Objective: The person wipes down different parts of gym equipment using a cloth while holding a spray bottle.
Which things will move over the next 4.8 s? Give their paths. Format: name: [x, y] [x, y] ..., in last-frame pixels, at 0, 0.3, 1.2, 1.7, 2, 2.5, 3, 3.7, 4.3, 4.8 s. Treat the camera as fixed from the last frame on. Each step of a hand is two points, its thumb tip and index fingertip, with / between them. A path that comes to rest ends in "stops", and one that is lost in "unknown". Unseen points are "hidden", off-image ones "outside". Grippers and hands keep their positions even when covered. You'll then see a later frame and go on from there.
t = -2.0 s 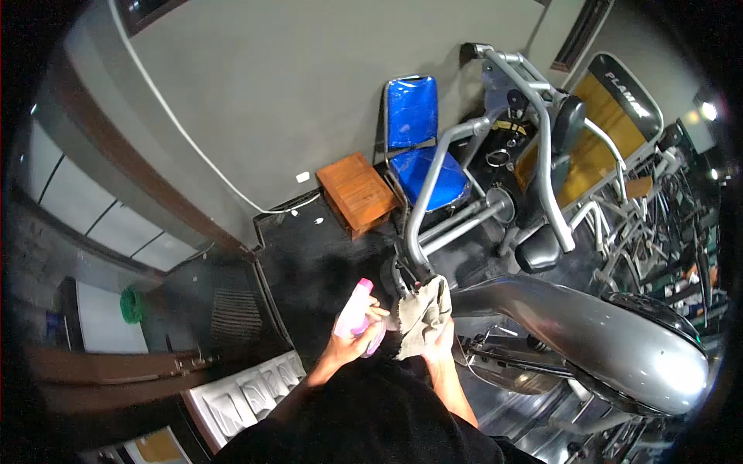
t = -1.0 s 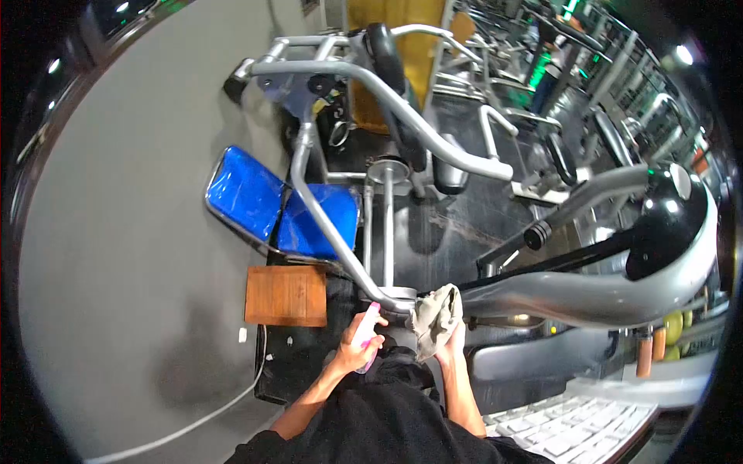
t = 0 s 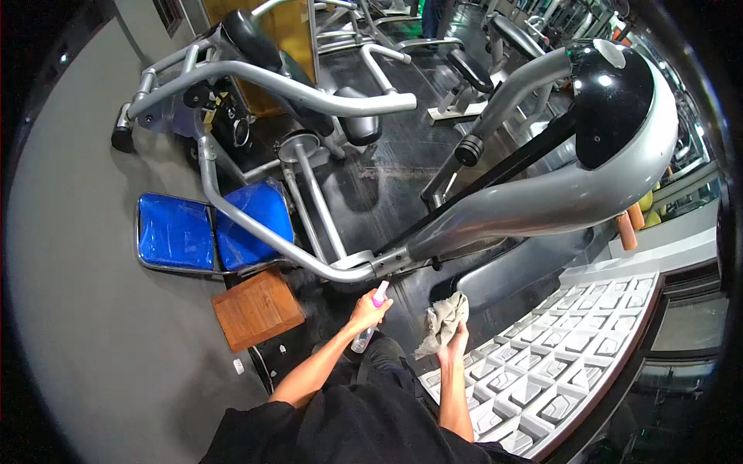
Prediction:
pink and clear spray bottle: [370, 317] [369, 317] [347, 325] [346, 328] [344, 329] [336, 335] [337, 330] [341, 332] [336, 340] [340, 333]
beige cleaning cloth: [445, 321] [421, 291] [392, 244] [390, 235] [357, 265] [397, 240] [389, 252] [372, 257] [378, 255] [383, 298]
left hand: [391, 298]/[384, 297] [388, 297]/[381, 297] [363, 306]/[359, 302] [364, 310]/[360, 305] [360, 311]/[356, 307] [350, 317]/[345, 311] [350, 313]/[345, 307] [353, 315]/[347, 309] [344, 322]/[339, 318] [351, 317]/[345, 310]
right hand: [459, 314]/[448, 301] [425, 285]/[435, 273] [399, 258]/[391, 239] [399, 243]/[393, 225] [363, 266]/[354, 258] [386, 246]/[384, 241] [374, 260]/[367, 255] [372, 254]/[368, 250] [361, 261]/[363, 259] [391, 281]/[388, 275]

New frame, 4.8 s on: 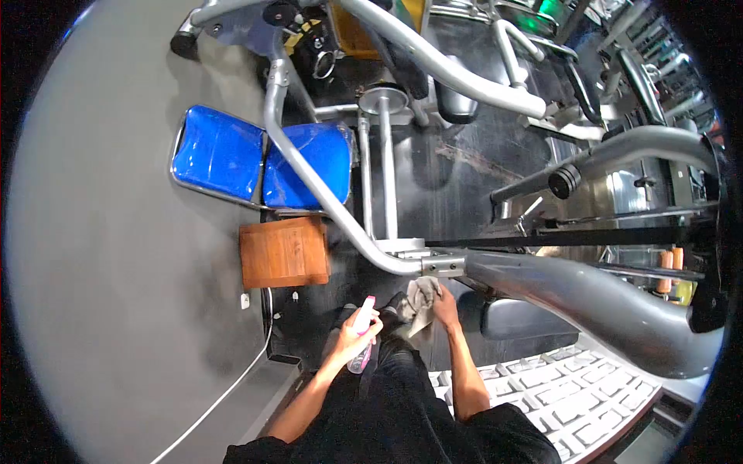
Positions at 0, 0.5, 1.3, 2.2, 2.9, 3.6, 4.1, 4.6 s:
pink and clear spray bottle: [362, 334] [359, 340] [359, 342] [368, 340] [367, 340] [354, 342] [339, 346] [336, 342]
beige cleaning cloth: [419, 302] [440, 288] [435, 257] [443, 261] [435, 264] [448, 246] [412, 251] [401, 247]
left hand: [381, 321]/[378, 311] [378, 329]/[376, 319] [378, 331]/[376, 322] [387, 328]/[384, 317] [386, 329]/[383, 319] [371, 329]/[368, 317] [353, 331]/[348, 321] [350, 328]/[346, 318]
right hand: [434, 287]/[434, 279] [447, 281]/[463, 276] [438, 266]/[438, 250] [444, 278]/[443, 254] [425, 259]/[423, 246] [439, 244]/[435, 240] [414, 250]/[415, 249] [401, 243]/[402, 237]

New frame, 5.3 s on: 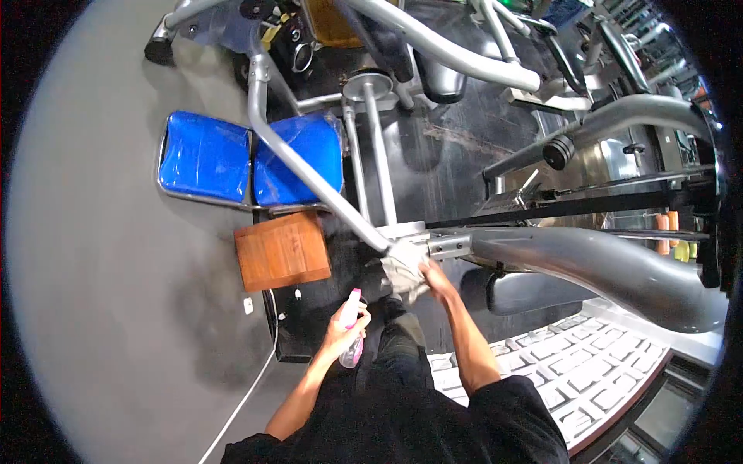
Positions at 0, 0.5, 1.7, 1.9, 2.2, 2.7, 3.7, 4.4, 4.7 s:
pink and clear spray bottle: [351, 328] hidden [326, 324] [324, 327] [323, 325] [321, 324] [325, 317] [351, 305] [366, 301]
beige cleaning cloth: [404, 268] [453, 269] [398, 263] [413, 252] [362, 256] [397, 244] [402, 267] [418, 260] [437, 234]
right hand: [418, 260]/[411, 255] [454, 262]/[460, 256] [406, 270]/[413, 255] [404, 275]/[412, 254] [370, 264]/[375, 248] [416, 250]/[417, 231] [424, 260]/[406, 252] [432, 256]/[415, 250] [450, 229]/[432, 227]

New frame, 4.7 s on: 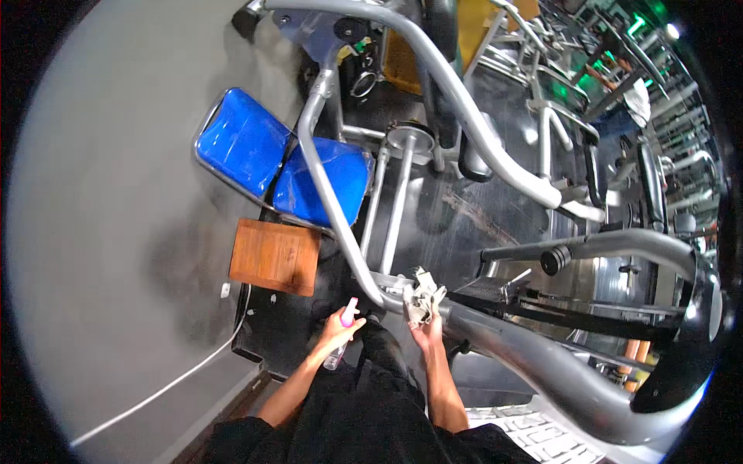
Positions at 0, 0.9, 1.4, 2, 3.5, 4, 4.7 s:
pink and clear spray bottle: [342, 333] [333, 353] [327, 353] [317, 349] [319, 364] [321, 357] [331, 345]
beige cleaning cloth: [423, 298] [350, 272] [365, 272] [393, 291] [378, 298] [342, 251] [344, 244]
left hand: [363, 316]/[358, 310] [343, 336]/[338, 330] [338, 341]/[333, 333] [330, 337]/[325, 329] [325, 350]/[318, 345] [328, 344]/[321, 338] [343, 332]/[336, 323]
right hand: [435, 298]/[421, 291] [363, 283]/[348, 270] [370, 287]/[366, 268] [382, 285]/[383, 279] [381, 317]/[382, 311] [343, 252]/[338, 257] [355, 256]/[338, 247]

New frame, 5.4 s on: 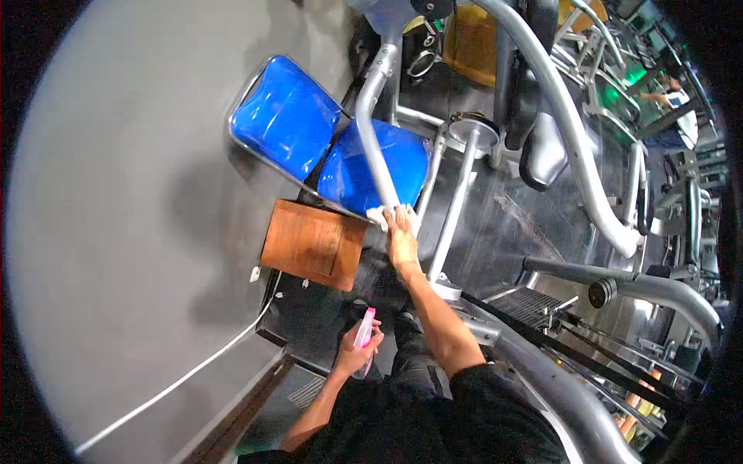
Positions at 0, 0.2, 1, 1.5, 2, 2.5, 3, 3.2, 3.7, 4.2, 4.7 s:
pink and clear spray bottle: [363, 341] [353, 318] [316, 285] [327, 292] [323, 283] [336, 262] [345, 251] [344, 252] [328, 271] [330, 290] [321, 315]
beige cleaning cloth: [391, 217] [403, 268] [359, 132] [439, 279] [400, 187] [407, 212] [422, 262] [411, 223] [387, 159] [425, 254] [417, 306]
left hand: [381, 333]/[379, 322] [370, 314]/[369, 303] [329, 284]/[327, 275] [339, 294]/[339, 286] [339, 280]/[339, 271] [354, 260]/[352, 251] [362, 248]/[360, 236] [361, 248]/[358, 237] [345, 264]/[341, 253] [346, 283]/[342, 273] [335, 308]/[331, 299]
right hand: [395, 229]/[388, 208] [410, 286]/[400, 265] [366, 142]/[359, 124] [433, 284]/[437, 287] [397, 189]/[396, 190] [406, 210]/[403, 203] [420, 259]/[418, 261] [412, 224]/[405, 220] [387, 161]/[385, 157] [425, 259]/[426, 262] [419, 317]/[421, 311]

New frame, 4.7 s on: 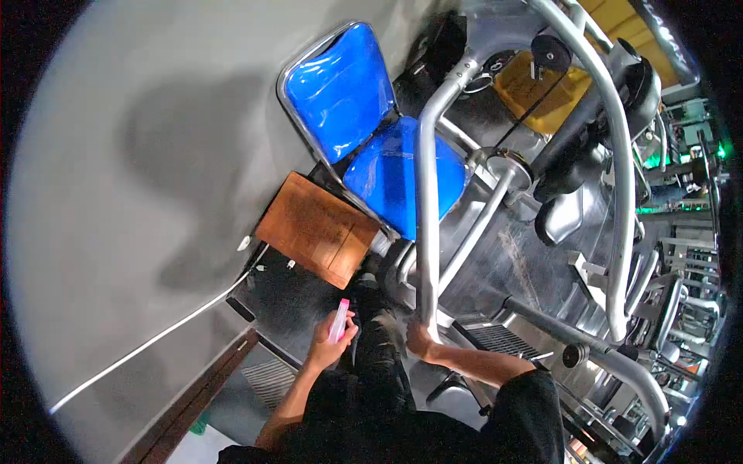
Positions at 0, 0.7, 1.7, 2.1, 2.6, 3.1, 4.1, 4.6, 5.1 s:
pink and clear spray bottle: [338, 328] [340, 321] [357, 284] [367, 288] [362, 307] [350, 314] [360, 264] [351, 211] [363, 215]
beige cleaning cloth: [412, 325] [409, 297] [414, 163] [427, 257] [435, 163] [434, 263] [429, 164] [440, 83] [422, 151]
left hand: [355, 324]/[352, 313] [356, 320]/[350, 314] [374, 280]/[368, 275] [385, 288]/[382, 280] [383, 309]/[383, 294] [369, 313]/[368, 298] [381, 263]/[381, 249] [370, 211]/[368, 199] [382, 216]/[380, 202]
right hand: [412, 336]/[415, 330] [421, 316]/[422, 313] [409, 187]/[408, 180] [427, 278]/[422, 260] [429, 190]/[429, 164] [429, 286]/[442, 262] [426, 186]/[433, 157] [438, 96]/[451, 76] [423, 168]/[428, 140]

